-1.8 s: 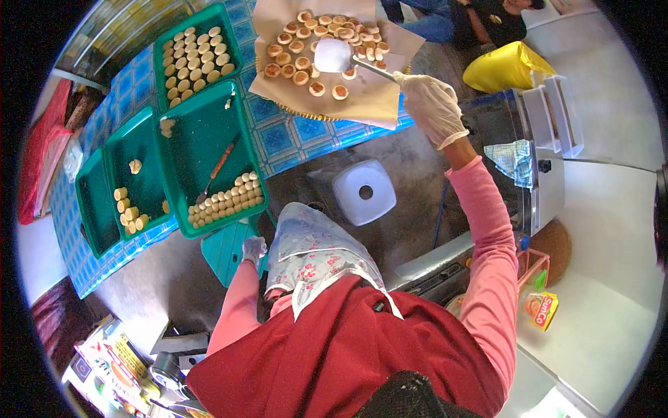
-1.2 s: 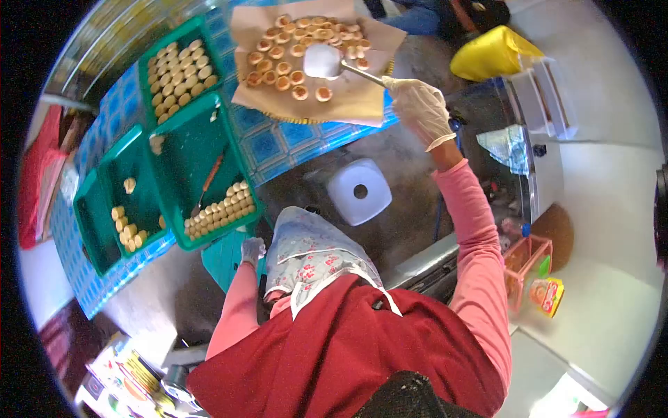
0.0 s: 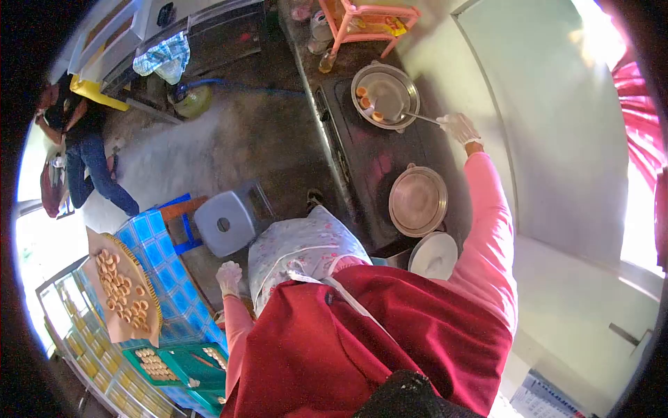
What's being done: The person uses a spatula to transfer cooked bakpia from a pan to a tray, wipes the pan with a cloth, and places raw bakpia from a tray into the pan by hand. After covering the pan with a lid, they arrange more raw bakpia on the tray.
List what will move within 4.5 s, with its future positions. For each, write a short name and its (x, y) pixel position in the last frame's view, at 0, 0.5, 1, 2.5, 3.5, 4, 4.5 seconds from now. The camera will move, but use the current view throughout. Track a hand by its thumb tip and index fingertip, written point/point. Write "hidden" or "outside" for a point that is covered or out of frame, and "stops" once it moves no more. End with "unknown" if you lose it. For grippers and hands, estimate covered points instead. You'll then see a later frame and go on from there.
metal spatula: (404, 112) (398, 101) (390, 106) (411, 113) (396, 110) stops
cooked bakpia: (361, 92) (361, 92) (369, 88) (381, 96) hidden hidden hidden
cooked bakpia: (377, 116) (370, 109) (376, 107) (379, 101) stops
left hand: (234, 262)/(234, 267) (239, 273)/(237, 276) (246, 270)/(245, 273) (249, 268)/(247, 269) (252, 271)/(250, 271) (253, 272)/(250, 275) (248, 275)/(248, 275)
right hand: (440, 124)/(436, 118) (434, 111)/(429, 106) (426, 127)/(423, 123) (439, 139)/(438, 137) (434, 148)/(431, 137) (440, 152)/(436, 141) (433, 143)/(432, 140)

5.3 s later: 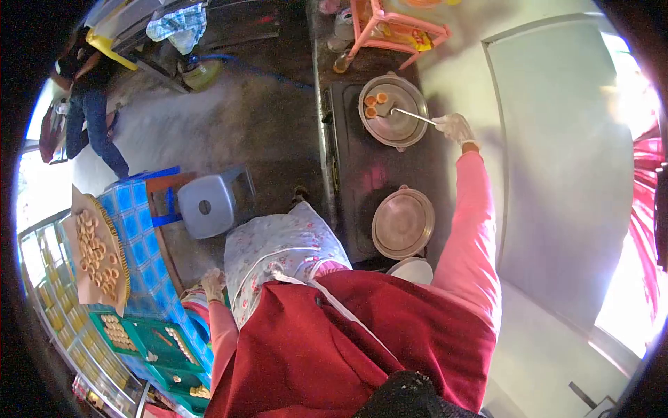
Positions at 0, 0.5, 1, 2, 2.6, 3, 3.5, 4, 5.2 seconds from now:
metal spatula: (395, 110) (392, 137) (394, 121) (289, 152) (100, 271) (90, 275) (93, 262) (99, 252) (89, 265)
cooked bakpia: (382, 98) (387, 123) (387, 109) (252, 152) (97, 264) hidden hidden hidden hidden
cooked bakpia: (371, 100) (371, 100) (367, 107) (200, 196) (99, 279) hidden hidden hidden hidden
cooked bakpia: (371, 112) (374, 122) (376, 114) (222, 200) (104, 273) hidden hidden hidden hidden
left hand: (217, 268)/(218, 269) (222, 269)/(218, 270) (218, 256)/(218, 257) (222, 274)/(223, 275) (244, 316)/(245, 317) (281, 314)/(285, 315) (287, 311)/(292, 311) (264, 334)/(267, 334) (270, 312)/(273, 312)
right hand: (436, 125)/(433, 119) (420, 169)/(419, 164) (429, 145)/(425, 143) (372, 162)/(367, 153) (106, 244)/(105, 240) (114, 258)/(106, 253) (120, 247)/(116, 240) (129, 246)/(128, 246) (99, 260)/(94, 258)

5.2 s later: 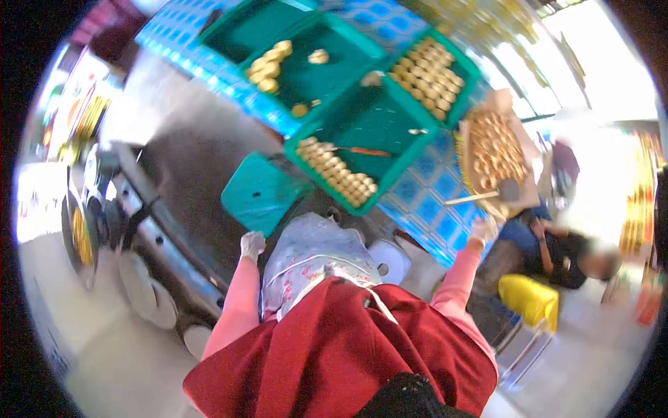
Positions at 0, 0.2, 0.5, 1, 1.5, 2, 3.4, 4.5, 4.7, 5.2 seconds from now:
white and green tissue pack: outside outside outside outside outside outside (238, 203) (347, 190) (413, 197) (429, 182)
left hand: (262, 241)/(259, 243) (258, 251)/(256, 253) (243, 251)/(244, 257) (261, 273)/(259, 277) (249, 252)/(249, 252) (233, 192)/(240, 198) (226, 229)/(226, 209) (327, 194)/(336, 185) (404, 184)/(414, 183) (431, 202)/(413, 175)
right hand: (478, 210)/(485, 206) (480, 201)/(486, 198) (360, 76)/(360, 69) outside outside outside (249, 189)/(246, 179) (377, 188)/(373, 184) (439, 206)/(433, 204) (450, 183)/(447, 185)

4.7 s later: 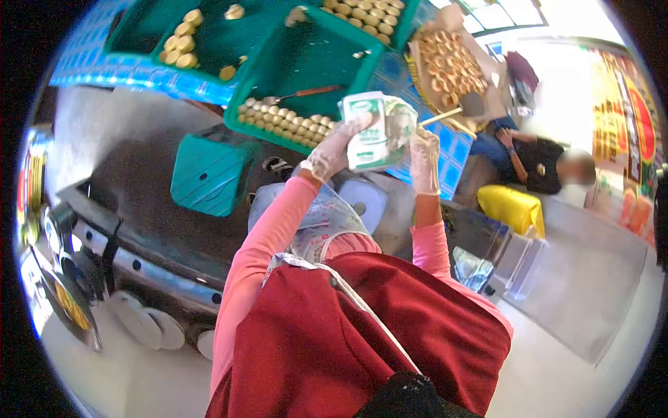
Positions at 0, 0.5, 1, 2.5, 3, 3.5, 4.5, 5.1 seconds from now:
white and green tissue pack: (378, 131) (392, 109) (422, 93) hidden hidden hidden hidden hidden
white tissue: hidden hidden (472, 104) (219, 351) (257, 363) (270, 364) (310, 368) (332, 367)
left hand: (364, 119)/(375, 116) (396, 131)/(369, 107) (395, 109)/(379, 81) (224, 356)/(221, 349) (308, 332)/(304, 325) (356, 307)/(350, 301) (369, 312)/(363, 306) (374, 323)/(369, 319)
right hand: (407, 133)/(400, 133) (413, 107)/(409, 110) (466, 121)/(468, 120) (225, 344)/(224, 342) (259, 362)/(255, 361) (274, 362)/(273, 359) (310, 366)/(308, 365) (334, 365)/(331, 365)

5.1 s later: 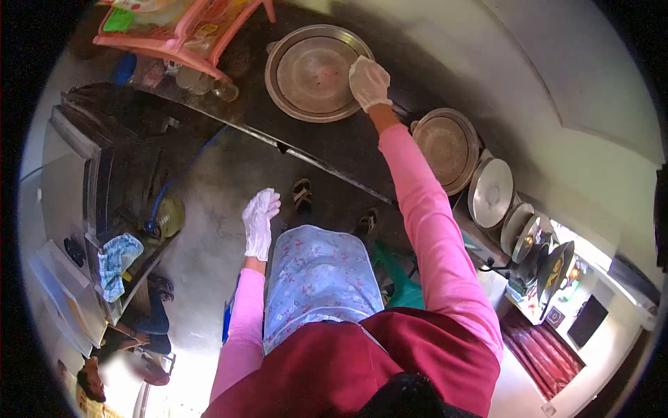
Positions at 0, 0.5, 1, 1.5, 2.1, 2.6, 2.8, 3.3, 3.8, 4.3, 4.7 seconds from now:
white tissue: (360, 65) (330, 42) (291, 98) (327, 49) (292, 87) (296, 91) (309, 72) (312, 48) (339, 95) (352, 65) (316, 119)
left hand: (263, 195)/(270, 192) (238, 220)/(245, 217) (244, 225)/(253, 223) (243, 225)/(250, 222) (240, 223)/(249, 220) (243, 228)/(251, 226) (241, 229)/(248, 226) (242, 226)/(249, 223) (245, 222)/(253, 219) (242, 220)/(250, 217) (268, 200)/(276, 199)
right hand: (354, 71)/(359, 71) (322, 42)/(328, 43) (297, 102)/(300, 102) (326, 52)/(332, 50) (303, 91)/(303, 88) (296, 96)/(298, 93) (317, 73)/(317, 72) (301, 54)/(305, 51) (340, 103)/(342, 100) (351, 70)/(350, 69) (324, 123)/(319, 118)

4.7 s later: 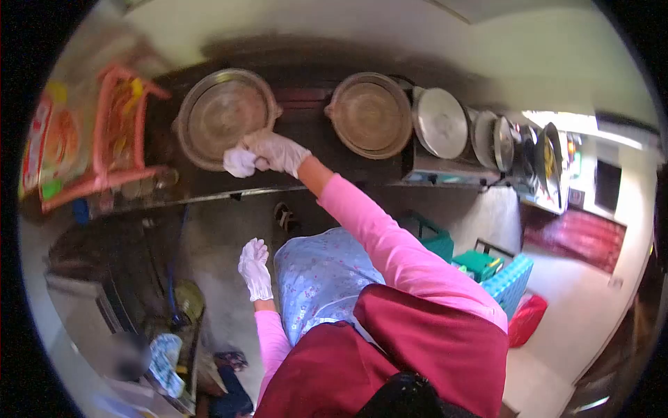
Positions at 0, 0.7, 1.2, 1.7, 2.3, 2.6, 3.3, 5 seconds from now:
white tissue: (239, 161) (441, 122) (349, 110) (393, 115) (452, 124) (436, 101) (435, 135) (441, 144)
round metal pan lid: (441, 122) (442, 124) (336, 111) (302, 112) stops
left hand: (246, 245)/(253, 239) (328, 212)/(330, 211) (314, 230)/(317, 227) (270, 243)/(275, 241) (363, 208)/(362, 209) (371, 220)/(370, 219) (374, 224)/(375, 222) (385, 208)/(384, 208)
right hand: (247, 160)/(241, 158) (439, 120)/(445, 127) (341, 112)/(348, 106) (392, 116)/(393, 116) (446, 124)/(448, 124) (432, 102)/(435, 101) (436, 134)/(434, 132) (443, 145)/(441, 147)

